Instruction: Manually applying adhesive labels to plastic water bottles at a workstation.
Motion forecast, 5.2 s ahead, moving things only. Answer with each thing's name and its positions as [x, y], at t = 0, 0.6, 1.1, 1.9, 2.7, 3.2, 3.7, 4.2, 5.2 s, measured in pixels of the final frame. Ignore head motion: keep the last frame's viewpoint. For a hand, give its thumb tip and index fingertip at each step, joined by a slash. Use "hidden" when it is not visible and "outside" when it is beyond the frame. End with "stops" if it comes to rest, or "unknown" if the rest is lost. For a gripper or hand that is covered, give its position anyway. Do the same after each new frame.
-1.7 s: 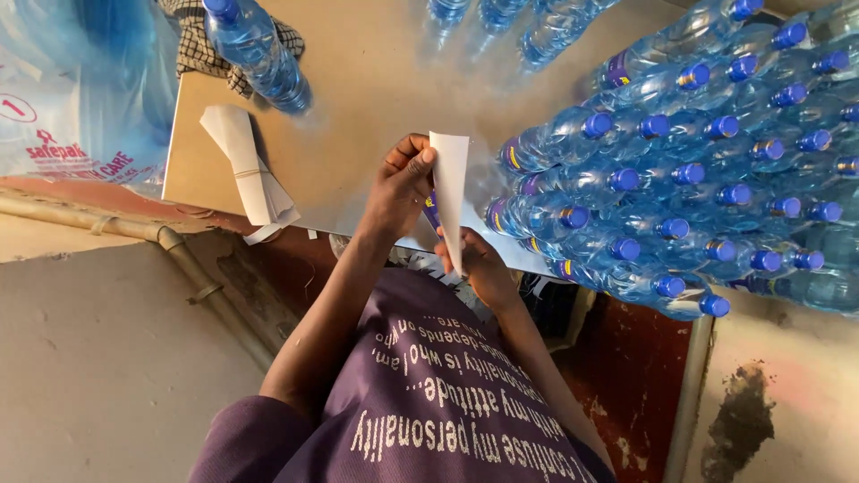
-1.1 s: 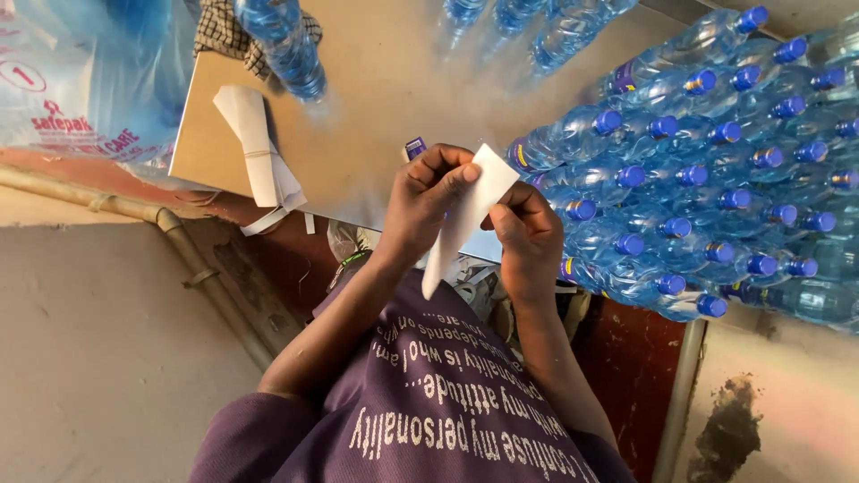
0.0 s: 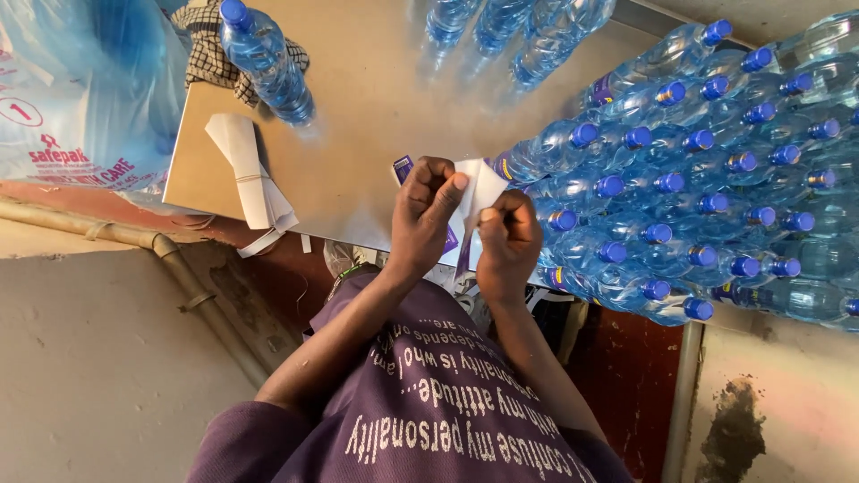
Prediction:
purple adhesive label: [478, 199] [569, 217] [544, 249] [465, 209] [409, 245] [515, 238] [524, 236] [485, 241] [496, 247]
stack of purple labels: [407, 174] [428, 204] [436, 198] stops
left hand: [459, 177]/[457, 182] [453, 202]/[443, 180] [562, 231]/[564, 215] [552, 236]/[555, 225] [530, 225]/[539, 228] [392, 176]/[396, 165] [518, 240]/[518, 227] [503, 226]/[495, 235] [508, 238]/[518, 236]
right hand: [491, 208]/[492, 213] [599, 233]/[605, 235] [582, 257]/[579, 242] [559, 234]/[564, 233] [562, 247]/[558, 247] [636, 236]/[635, 234] [529, 240]/[542, 210] [529, 236]/[528, 215] [547, 224]/[532, 228]

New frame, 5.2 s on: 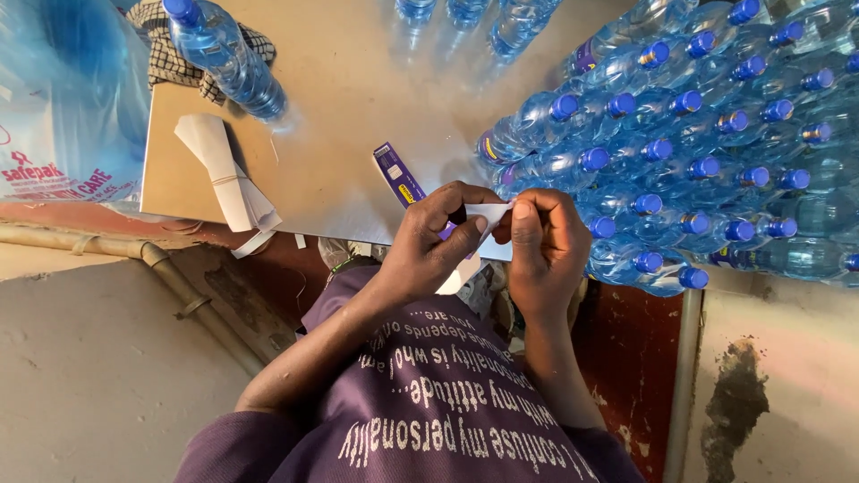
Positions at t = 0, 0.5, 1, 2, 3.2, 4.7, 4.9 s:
clear blue water bottle with blue cap: [228, 62] [228, 62] [228, 62] [228, 62] [342, 153] stops
purple adhesive label: [476, 231] [363, 115] [412, 154] [395, 122] [342, 173] [333, 204] [334, 207]
white label backing strip: [466, 268] [452, 184] hidden hidden hidden hidden hidden
left hand: [488, 221]/[498, 218] [304, 93]/[293, 70] [393, 139]/[393, 120] [411, 194]/[419, 187] [357, 192]/[324, 164] [305, 187]/[308, 196] [303, 192]/[307, 200]
right hand: [527, 203]/[513, 208] [495, 247]/[489, 253] [389, 218]/[437, 131] [433, 207]/[425, 193] [382, 175]/[395, 172] [381, 194]/[382, 197] [380, 196]/[382, 199]

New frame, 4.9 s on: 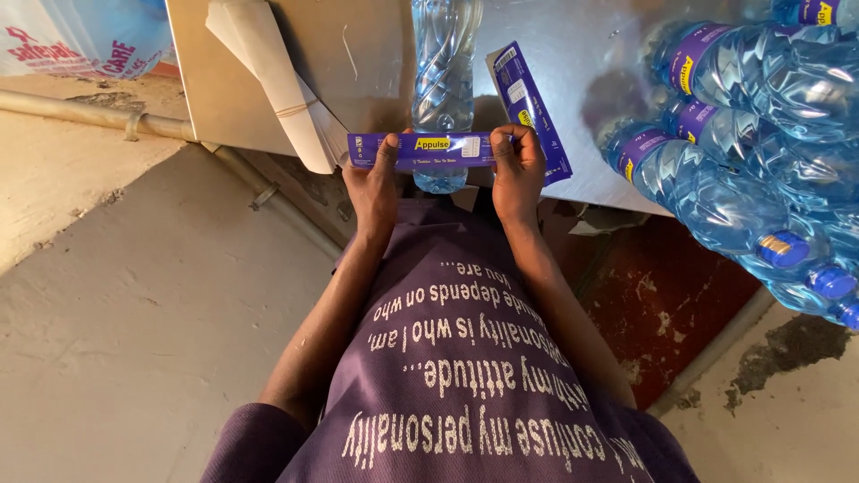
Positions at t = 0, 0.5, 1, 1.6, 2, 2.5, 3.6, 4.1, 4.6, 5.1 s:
clear blue water bottle with blue cap: [443, 74] [424, 76] [407, 77] [421, 67] [472, 100] [610, 137] hidden hidden hidden hidden
purple adhesive label: [432, 150] [409, 143] [400, 139] [410, 134] [444, 172] [507, 225] hidden hidden hidden hidden
purple adhesive label: hidden hidden hidden hidden hidden hidden [527, 122] [584, 97] [592, 216] [613, 260]
left hand: [396, 135]/[399, 143] [371, 128]/[380, 139] [368, 127]/[378, 138] [370, 126]/[372, 141] [410, 136]/[410, 139] [542, 254]/[510, 140] [573, 98]/[577, 38] [475, 59]/[481, 40] [613, 169]/[610, 153] [649, 267]/[639, 231]
right hand: [493, 132]/[492, 133] [454, 124]/[454, 115] [452, 109]/[432, 105] [396, 52]/[419, 26] [493, 66]/[454, 52] [563, 204]/[606, 96] [524, 137]/[544, 135] [573, 163]/[579, 143] [663, 239]/[652, 190] [632, 255]/[629, 233]

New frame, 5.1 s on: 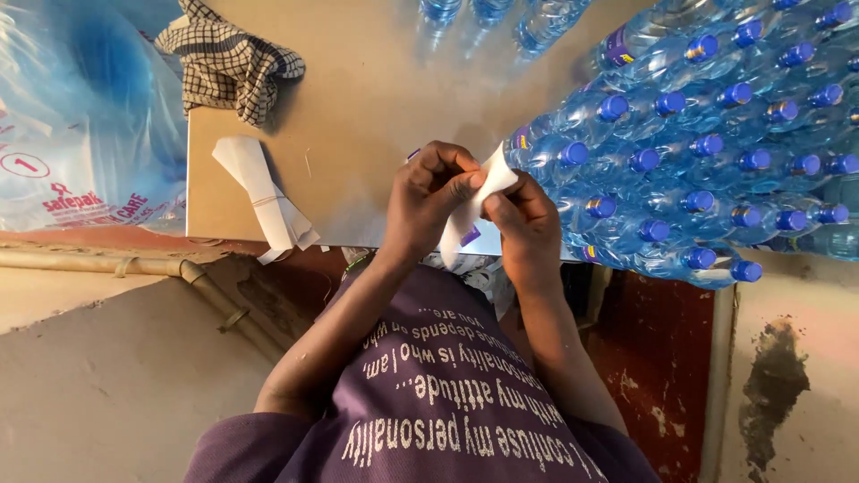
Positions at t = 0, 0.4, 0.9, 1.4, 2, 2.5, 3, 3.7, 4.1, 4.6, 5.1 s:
clear blue water bottle with blue cap: hidden hidden hidden hidden hidden hidden hidden hidden [445, 1] [426, 14] [389, 112]
purple adhesive label: [476, 201] [476, 214] [527, 194] [562, 200] [668, 238] [532, 232] [470, 189] [435, 152] [507, 123] [426, 162] [371, 157]
left hand: [486, 182]/[478, 171] [483, 186]/[473, 174] [513, 219]/[489, 174] [469, 152]/[458, 163] [473, 259]/[471, 258] [546, 219]/[548, 209] [526, 207]/[523, 201] [470, 184]/[466, 172] [457, 71]/[427, 34] [445, 56]/[416, 37] [380, 162]/[367, 152]
right hand: [488, 198]/[488, 193] [490, 192]/[491, 202] [544, 208]/[551, 212] [580, 219]/[581, 221] [722, 267]/[755, 238] [555, 228]/[548, 232] [554, 211]/[537, 202] [487, 214]/[479, 207] [558, 189]/[563, 189] [493, 166]/[497, 171] [424, 153]/[421, 161]

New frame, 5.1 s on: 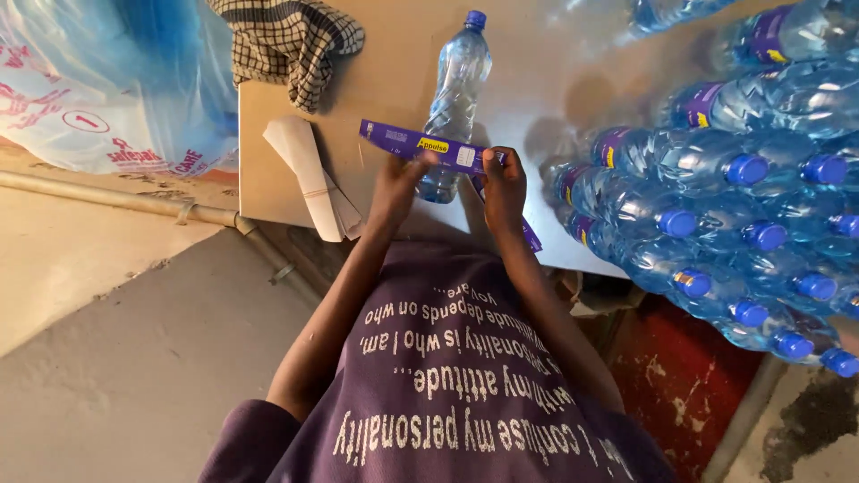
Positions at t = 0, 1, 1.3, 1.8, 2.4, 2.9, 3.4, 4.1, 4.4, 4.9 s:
clear blue water bottle with blue cap: [456, 107] [454, 113] [443, 112] [426, 110] [446, 116] [509, 119] [519, 157] [748, 100] [717, 108] [717, 108]
purple adhesive label: [429, 148] [424, 168] [414, 166] [409, 162] [426, 163] [451, 184] [511, 163] [606, 130] [651, 114] [651, 114]
purple adhesive label: hidden hidden hidden hidden hidden hidden hidden hidden [485, 181] [500, 198]
stack of purple labels: [521, 228] [521, 228] [521, 228] [521, 228] [521, 228] [521, 228] [521, 228] [482, 189] [484, 204] [491, 247]
left hand: [439, 160]/[426, 141] [412, 150]/[408, 148] [405, 148]/[406, 156] [392, 156]/[400, 160] [418, 144]/[411, 151] [408, 158]/[411, 137] [498, 192]/[497, 122] [692, 131]/[721, 56] [587, 82]/[590, 46] [503, 140]/[518, 141]
right hand: [489, 150]/[485, 155] [475, 159]/[472, 168] [458, 159]/[458, 156] [452, 131]/[441, 145] [428, 91]/[436, 91] [518, 119]/[480, 87] [478, 184]/[535, 123] [496, 213]/[508, 202] [509, 200]/[506, 186] [514, 199]/[498, 191]

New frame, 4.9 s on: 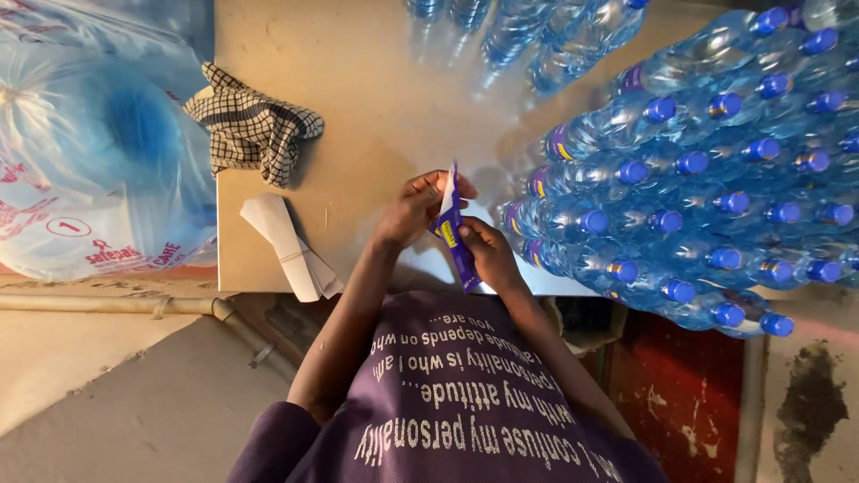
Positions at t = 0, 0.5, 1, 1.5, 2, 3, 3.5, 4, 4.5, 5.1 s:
purple adhesive label: [452, 228] [462, 232] [485, 225] [485, 240] [592, 285] [530, 305] [525, 300] [339, 190] [421, 214] [485, 184]
stack of purple labels: [450, 245] [474, 267] stops
purple label strip: hidden hidden hidden [474, 327] [440, 223] [492, 280] stops
white label backing strip: hidden hidden hidden hidden hidden hidden [544, 294] [514, 264] [539, 316] hidden
left hand: [444, 179]/[458, 179] [456, 190]/[458, 188] [486, 227]/[488, 209] [465, 225]/[464, 224] [457, 241]/[452, 243] [552, 301]/[555, 285] [521, 277]/[514, 272] [315, 181]/[305, 181] [413, 212]/[404, 208] [503, 246]/[491, 205]
right hand: [465, 228]/[451, 224] [496, 203]/[493, 190] [486, 225]/[487, 224] [492, 248]/[492, 257] [645, 306]/[646, 291] [565, 302]/[555, 301] [574, 294]/[555, 289] [527, 310]/[525, 314] [511, 337]/[525, 330] [531, 241]/[537, 234]

